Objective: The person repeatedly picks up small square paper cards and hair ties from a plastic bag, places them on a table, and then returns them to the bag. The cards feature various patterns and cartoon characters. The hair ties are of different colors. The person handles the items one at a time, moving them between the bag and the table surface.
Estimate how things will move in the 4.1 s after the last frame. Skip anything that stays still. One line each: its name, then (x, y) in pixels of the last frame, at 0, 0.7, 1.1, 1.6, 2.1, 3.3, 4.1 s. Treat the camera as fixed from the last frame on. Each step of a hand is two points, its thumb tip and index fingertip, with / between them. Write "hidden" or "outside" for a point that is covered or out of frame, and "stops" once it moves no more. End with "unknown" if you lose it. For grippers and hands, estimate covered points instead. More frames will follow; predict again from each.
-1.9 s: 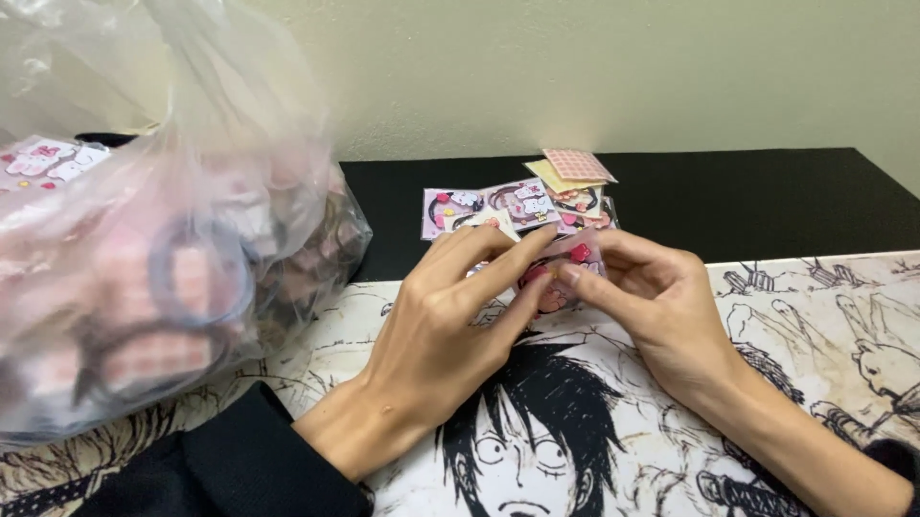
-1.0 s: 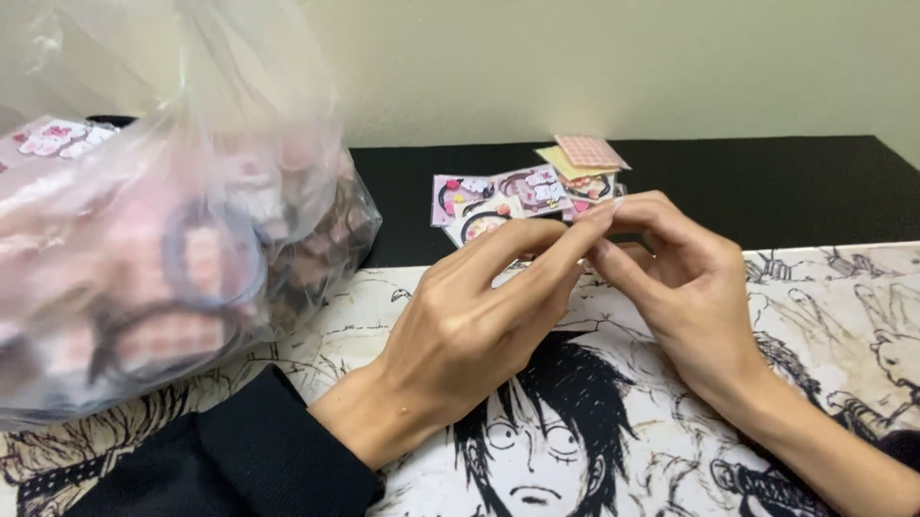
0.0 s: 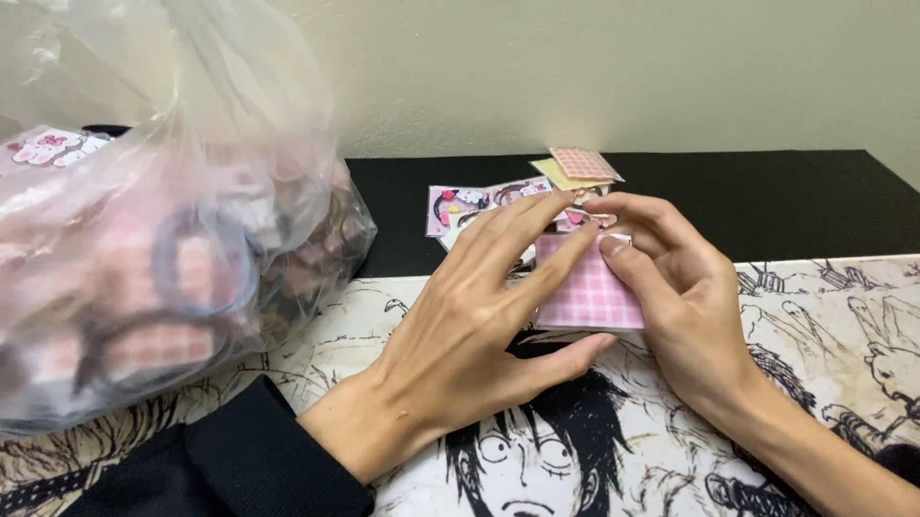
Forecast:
pink plaid card packet with hair tie: (586, 281) (562, 282) (569, 283) (568, 273) (556, 278) (534, 279) (538, 285)
left hand: (605, 342)/(600, 223) (590, 324)/(581, 216) (593, 330)/(583, 233) (591, 318)/(570, 232) (586, 301)/(562, 281) (552, 299)/(543, 299) (556, 291)/(542, 295)
right hand: (607, 249)/(590, 206) (606, 246)/(584, 220) (603, 253)/(591, 215) (623, 242)/(589, 231) (586, 255)/(572, 239) (553, 294)/(550, 255) (562, 292)/(558, 247)

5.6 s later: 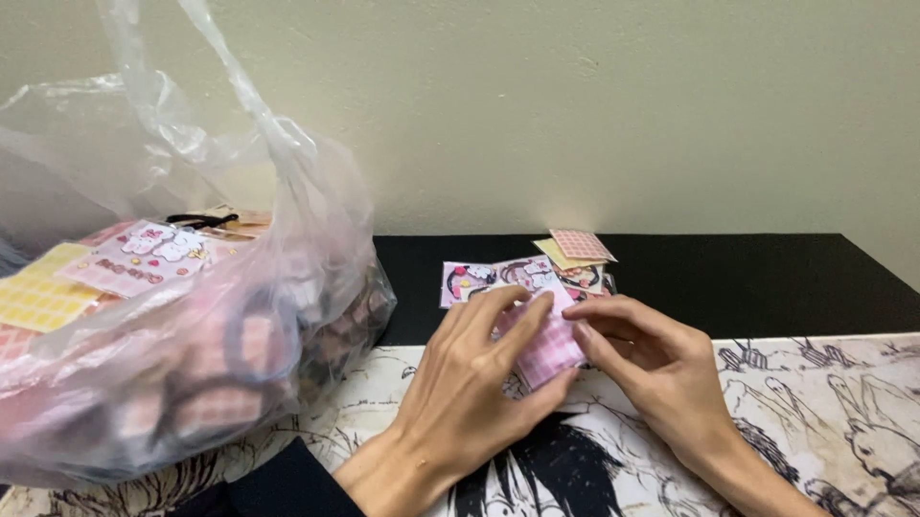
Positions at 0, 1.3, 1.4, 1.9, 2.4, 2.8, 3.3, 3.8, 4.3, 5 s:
left hand: (568, 376)/(551, 294) (556, 343)/(535, 276) (553, 343)/(542, 330) (563, 368)/(546, 354) (564, 370)/(545, 350) (565, 369)/(552, 354) (570, 373)/(550, 359) (568, 368)/(549, 363) (565, 366)/(558, 342) (562, 362)/(556, 357)
right hand: (580, 341)/(567, 313) (592, 326)/(591, 300) (592, 325)/(590, 301) (558, 350)/(553, 307) (560, 352)/(555, 310) (563, 350)/(555, 310) (567, 348)/(558, 307) (568, 346)/(563, 306) (570, 339)/(570, 302) (566, 337)/(571, 297)

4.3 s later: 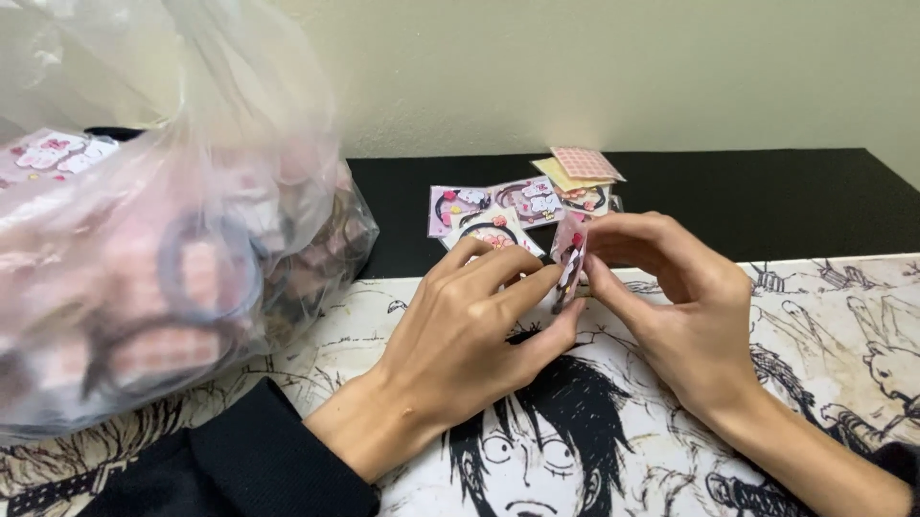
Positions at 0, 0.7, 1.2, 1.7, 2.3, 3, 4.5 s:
pink plaid card packet with hair tie: (569, 260) (568, 257) (567, 261) (572, 247) (558, 275) (554, 270) (574, 271)
left hand: (578, 298)/(570, 271) (574, 294)/(567, 288) (569, 298)/(563, 288) (558, 290)/(564, 269) (563, 283)/(565, 265) (569, 285)/(557, 294) (563, 305)/(552, 318)
right hand: (582, 268)/(584, 226) (579, 265)/(586, 220) (584, 266)/(595, 216) (588, 259)/(600, 213) (573, 268)/(578, 227) (563, 282)/(573, 226) (593, 240)/(623, 213)

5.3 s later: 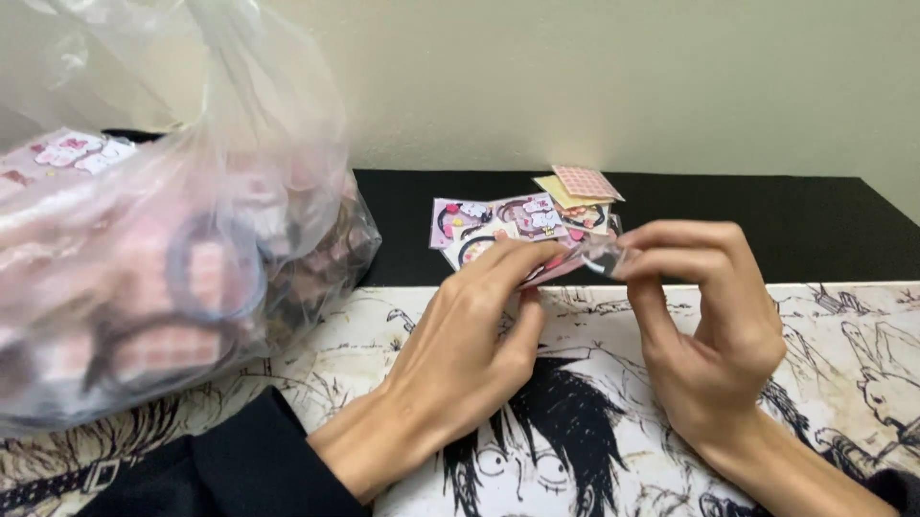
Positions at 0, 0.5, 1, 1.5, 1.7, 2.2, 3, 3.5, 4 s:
pink plaid card packet with hair tie: (565, 264) (565, 285) (550, 287) (549, 288) (543, 287) (549, 290) (559, 291) (575, 273) (562, 263)
left hand: (531, 304)/(567, 246) (562, 314)/(564, 278) (568, 309)/(561, 274) (566, 314)/(562, 272) (569, 315)/(565, 269) (561, 309)/(561, 269) (578, 319)/(569, 238) (566, 288)/(577, 284) (555, 273)/(555, 294)
right hand: (624, 258)/(627, 262) (634, 260)/(617, 261) (609, 279)/(588, 265) (600, 295)/(574, 276) (599, 292)/(573, 271) (574, 312)/(560, 288) (589, 289)/(607, 300) (636, 251)/(641, 271) (667, 242)/(681, 248)

